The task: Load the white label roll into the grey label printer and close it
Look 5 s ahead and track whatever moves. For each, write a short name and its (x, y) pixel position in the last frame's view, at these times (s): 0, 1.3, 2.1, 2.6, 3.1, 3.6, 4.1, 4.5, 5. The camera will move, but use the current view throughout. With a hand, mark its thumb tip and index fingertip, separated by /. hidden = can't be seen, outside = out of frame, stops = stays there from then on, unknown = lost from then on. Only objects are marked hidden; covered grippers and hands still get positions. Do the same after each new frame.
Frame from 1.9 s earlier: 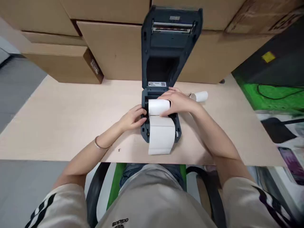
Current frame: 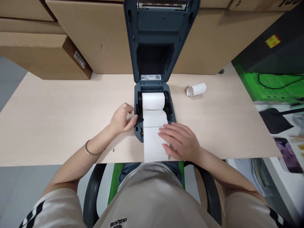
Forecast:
grey label printer's hinged lid: (158, 35) hidden (161, 88) (158, 105) stops
left hand: (136, 116)/(135, 112) (138, 106)/(138, 94) (118, 130)/(117, 86) (127, 134)/(140, 111) (137, 139)/(150, 122) (144, 145)/(152, 132) (145, 144)/(153, 135) (148, 144)/(153, 132) (155, 143)/(163, 124)

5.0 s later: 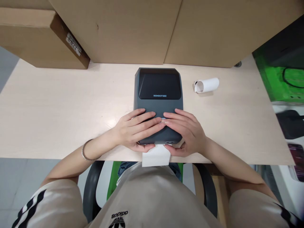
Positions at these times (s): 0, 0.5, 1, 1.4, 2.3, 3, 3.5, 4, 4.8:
grey label printer's hinged lid: (159, 106) (159, 106) (161, 104) (175, 74) hidden (167, 6) stops
wide white label roll: (156, 99) (156, 99) (156, 99) (156, 99) (156, 99) (156, 97) (155, 96) (193, 74) (187, 83)
left hand: (155, 146)/(165, 126) (147, 148)/(157, 136) (146, 148)/(151, 130) (139, 108)/(153, 55) unknown
right hand: (163, 144)/(163, 122) (169, 148)/(170, 124) (168, 147)/(168, 134) (193, 119)/(206, 100) (176, 114)/(175, 99) (163, 106)/(162, 93) (155, 106)/(153, 90) (189, 88)/(195, 67) (197, 75)/(203, 79)

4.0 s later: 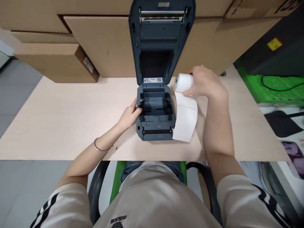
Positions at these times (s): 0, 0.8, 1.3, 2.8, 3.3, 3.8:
wide white label roll: (184, 83) (179, 90) stops
small white paper roll with curled end: (198, 93) (198, 94) (198, 94) hidden (149, 103) (150, 107)
right hand: (183, 94)/(186, 77) (189, 84)/(195, 87) (199, 96)/(198, 91) unknown

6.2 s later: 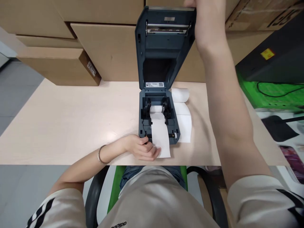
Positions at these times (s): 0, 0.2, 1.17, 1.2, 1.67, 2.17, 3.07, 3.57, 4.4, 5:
grey label printer's hinged lid: (162, 47) (163, 48) (160, 112) (160, 112) (160, 113) (160, 112) (166, 98) (166, 101) (164, 103) (168, 84)
left hand: (155, 149)/(157, 149) (154, 150)/(156, 150) (152, 155)/(156, 146) (149, 155)/(156, 145) (146, 149)/(158, 135) (157, 148)/(164, 129) (142, 140)/(136, 129) (140, 128)/(138, 116) (141, 116)/(139, 89) (138, 93)/(139, 81)
right hand: outside outside/(170, 12) (175, 148)/(167, 126) (176, 148)/(167, 127) (178, 147)/(169, 133) (176, 141)/(176, 117) (187, 134)/(185, 108) (183, 138)/(173, 115) (179, 133)/(183, 114) (174, 133)/(168, 117)

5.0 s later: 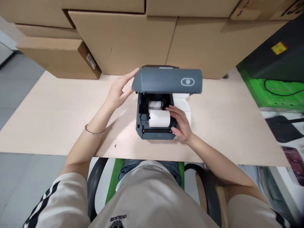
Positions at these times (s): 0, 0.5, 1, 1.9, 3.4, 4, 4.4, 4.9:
grey label printer's hinged lid: (167, 78) (164, 39) (162, 40) stops
wide white label roll: (181, 96) (181, 96) (181, 96) (181, 96) (179, 91) (176, 97) (156, 102) (154, 102)
small white paper roll with curled end: (156, 106) (156, 106) (156, 106) (151, 101) hidden hidden (197, 95) (197, 95)
left hand: (136, 86)/(138, 74) (136, 63)/(140, 77) (140, 77)/(137, 77) (141, 105)/(140, 91) stops
right hand: (171, 129)/(166, 112) (171, 129)/(164, 113) (170, 129)/(163, 114) (145, 94)/(144, 88) (183, 99)/(178, 89) (178, 113)/(170, 91) (160, 111)/(155, 97) (154, 113)/(150, 104)

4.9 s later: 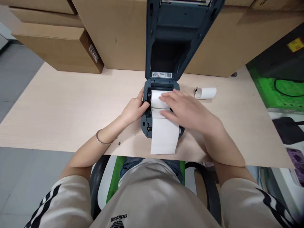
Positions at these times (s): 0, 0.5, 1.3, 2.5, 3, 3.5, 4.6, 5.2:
grey label printer's hinged lid: (177, 32) (177, 32) (177, 32) (177, 32) (182, 34) (170, 100) (165, 105) (165, 105)
left hand: (146, 103)/(144, 88) (146, 102)/(144, 87) (143, 105)/(145, 87) (146, 103)/(144, 89) (136, 89)/(143, 91) (131, 87)/(141, 89) (154, 112)/(143, 83) (145, 111)/(140, 86)
right hand: (161, 111)/(157, 101) (144, 146)/(148, 119) (173, 121)/(175, 123) unknown

